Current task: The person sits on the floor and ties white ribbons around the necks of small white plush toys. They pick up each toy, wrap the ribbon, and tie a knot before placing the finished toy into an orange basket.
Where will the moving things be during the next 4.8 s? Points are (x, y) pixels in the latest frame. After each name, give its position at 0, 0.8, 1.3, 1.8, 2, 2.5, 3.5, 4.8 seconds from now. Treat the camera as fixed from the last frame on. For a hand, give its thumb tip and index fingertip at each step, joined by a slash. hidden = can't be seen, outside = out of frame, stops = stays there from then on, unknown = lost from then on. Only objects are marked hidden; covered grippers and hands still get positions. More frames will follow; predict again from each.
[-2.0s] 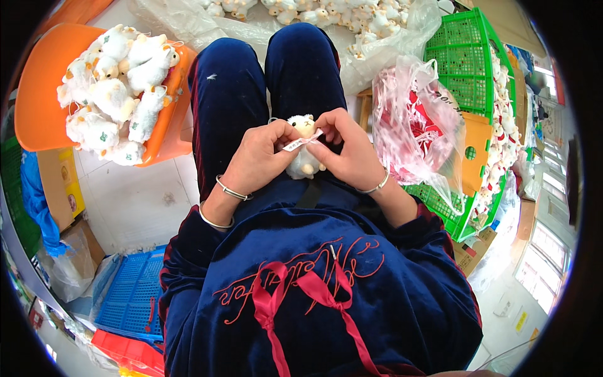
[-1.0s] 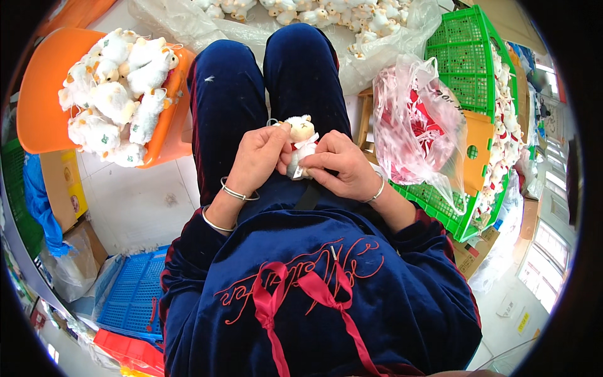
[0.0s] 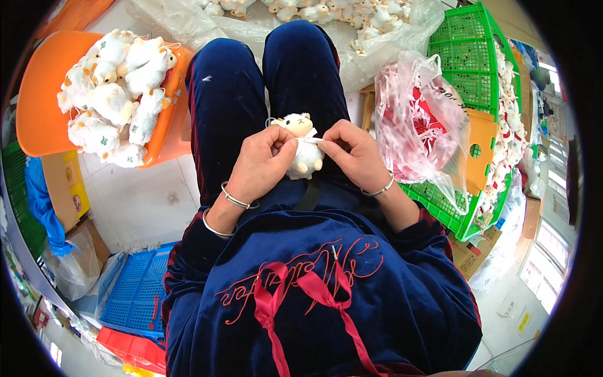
right hand: (322, 145)/(326, 146) (329, 149)/(327, 144) (320, 142)/(321, 128) (316, 134)/(317, 137) (317, 134)/(319, 139) (317, 130)/(319, 131) (318, 147)/(313, 140) (332, 156)/(330, 154)

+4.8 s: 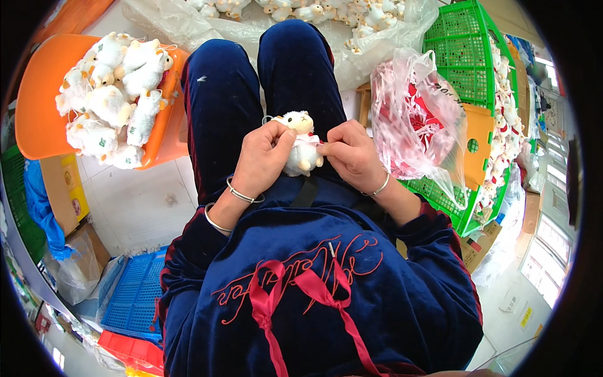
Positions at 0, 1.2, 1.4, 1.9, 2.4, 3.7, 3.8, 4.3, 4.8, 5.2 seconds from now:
left hand: (293, 133)/(290, 143) (291, 137)/(287, 146) (293, 146)/(287, 152) (291, 151)/(286, 154) (292, 150)/(287, 154) (291, 150)/(285, 153) (291, 150)/(286, 153) (292, 149)/(286, 152) (292, 140)/(286, 145) (285, 141)/(282, 146)
right hand: (328, 153)/(326, 150) (312, 127)/(312, 133) (310, 128)/(311, 133) (309, 137)/(306, 132) (308, 138)/(306, 134) (305, 138)/(308, 132) (305, 138)/(308, 134) (311, 133)/(313, 131) (307, 128)/(310, 132) (306, 128)/(310, 134)

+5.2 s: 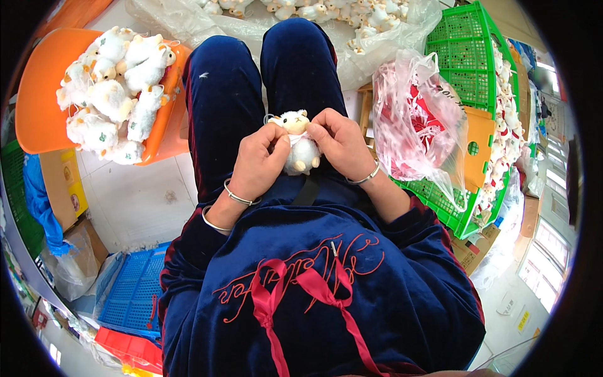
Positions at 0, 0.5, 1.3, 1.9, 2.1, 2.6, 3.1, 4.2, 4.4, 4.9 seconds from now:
left hand: (287, 140)/(284, 144) (289, 137)/(283, 139) (283, 136)/(280, 140) (284, 133)/(285, 138) (288, 136)/(285, 139) (279, 135)/(282, 145) (292, 135)/(281, 140) (295, 140)/(291, 137) (297, 143)/(294, 140) (293, 143)/(288, 130)
right hand: (308, 127)/(313, 133) (306, 130)/(309, 134) (302, 134)/(305, 136) (304, 132)/(303, 135) (303, 132)/(305, 134) (307, 129)/(310, 134) (306, 133)/(303, 134) (301, 137)/(304, 135) (302, 135)/(305, 132) (306, 129)/(303, 132)

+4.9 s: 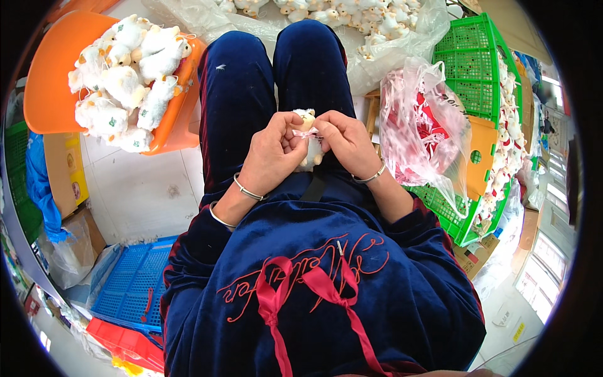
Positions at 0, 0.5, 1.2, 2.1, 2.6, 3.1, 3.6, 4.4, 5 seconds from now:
small white plush lamb: (307, 140) (305, 140) (305, 140) (304, 142) (301, 138) (305, 123) (428, 104) hidden hidden
red cape with white ribbon ties: (306, 134) (306, 135) (304, 135) (306, 135) (304, 137) (307, 126) (435, 100) hidden hidden
left hand: (303, 140)/(299, 127) (297, 134)/(294, 139) (304, 136)/(293, 141) (296, 134)/(292, 142) (309, 148)/(296, 130) (309, 141)/(294, 107) (275, 123)/(286, 108) (168, 117)/(174, 114) (122, 98)/(98, 113)
right hand: (316, 127)/(313, 131) (314, 127)/(319, 132) (314, 128)/(317, 133) (317, 125)/(319, 133) (318, 152)/(322, 147) (320, 149)/(325, 142) (436, 127)/(425, 104) (412, 128)/(412, 129) (418, 131)/(419, 133)

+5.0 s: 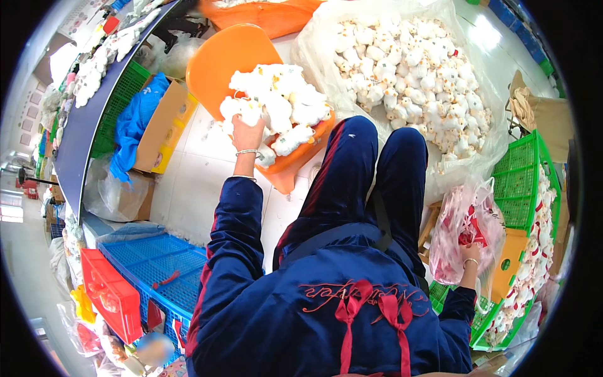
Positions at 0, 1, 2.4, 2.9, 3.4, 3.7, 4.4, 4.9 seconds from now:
small white plush lamb: (241, 112) (378, 217) (383, 221) (386, 210) (379, 211) stops
red cape with white ribbon ties: hidden (428, 197) (388, 203) (389, 198) (398, 204) (395, 205) (393, 208) (386, 207)
left hand: (265, 119)/(237, 117) (367, 212)/(390, 205) (381, 202)/(380, 201) (376, 207)/(382, 198) (377, 206)/(379, 202) (377, 206)/(377, 207) (377, 216)/(364, 217) (377, 212)/(368, 213)
right hand: (466, 246)/(467, 248) (447, 207)/(438, 198) (379, 230)/(384, 216) (383, 219)/(391, 211) (393, 210)/(389, 207) (393, 209)/(391, 209) (385, 211)/(396, 212) (385, 213)/(391, 214)

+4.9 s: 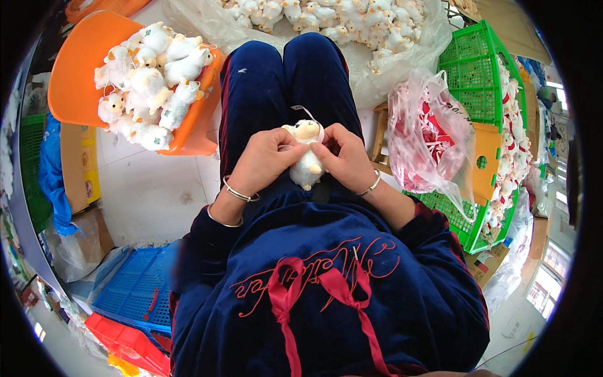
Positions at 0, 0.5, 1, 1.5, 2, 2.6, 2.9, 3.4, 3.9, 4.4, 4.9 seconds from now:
red cape with white ribbon ties: (312, 139) (303, 132) (303, 128) (306, 125) (313, 134) (315, 133) (311, 135) (311, 128) (313, 129) (314, 137) (319, 143)
left hand: (302, 150)/(293, 153) (302, 137)/(299, 144) (306, 135)/(308, 142) (311, 140)/(308, 143) (310, 142)/(307, 139) (308, 135)/(305, 133) (305, 136)/(304, 133) (309, 137)/(306, 134) (308, 136)/(306, 131) (311, 142)/(309, 139) (314, 150)/(311, 145)
right hand: (313, 147)/(321, 145) (312, 140)/(312, 138) (311, 145)/(311, 145) (317, 129)/(310, 126) (322, 117)/(320, 122) (329, 122)/(323, 128) (319, 142)/(317, 151) (321, 120)/(319, 128) (316, 132)/(316, 132) (313, 139)/(319, 130) (328, 148)/(324, 146)

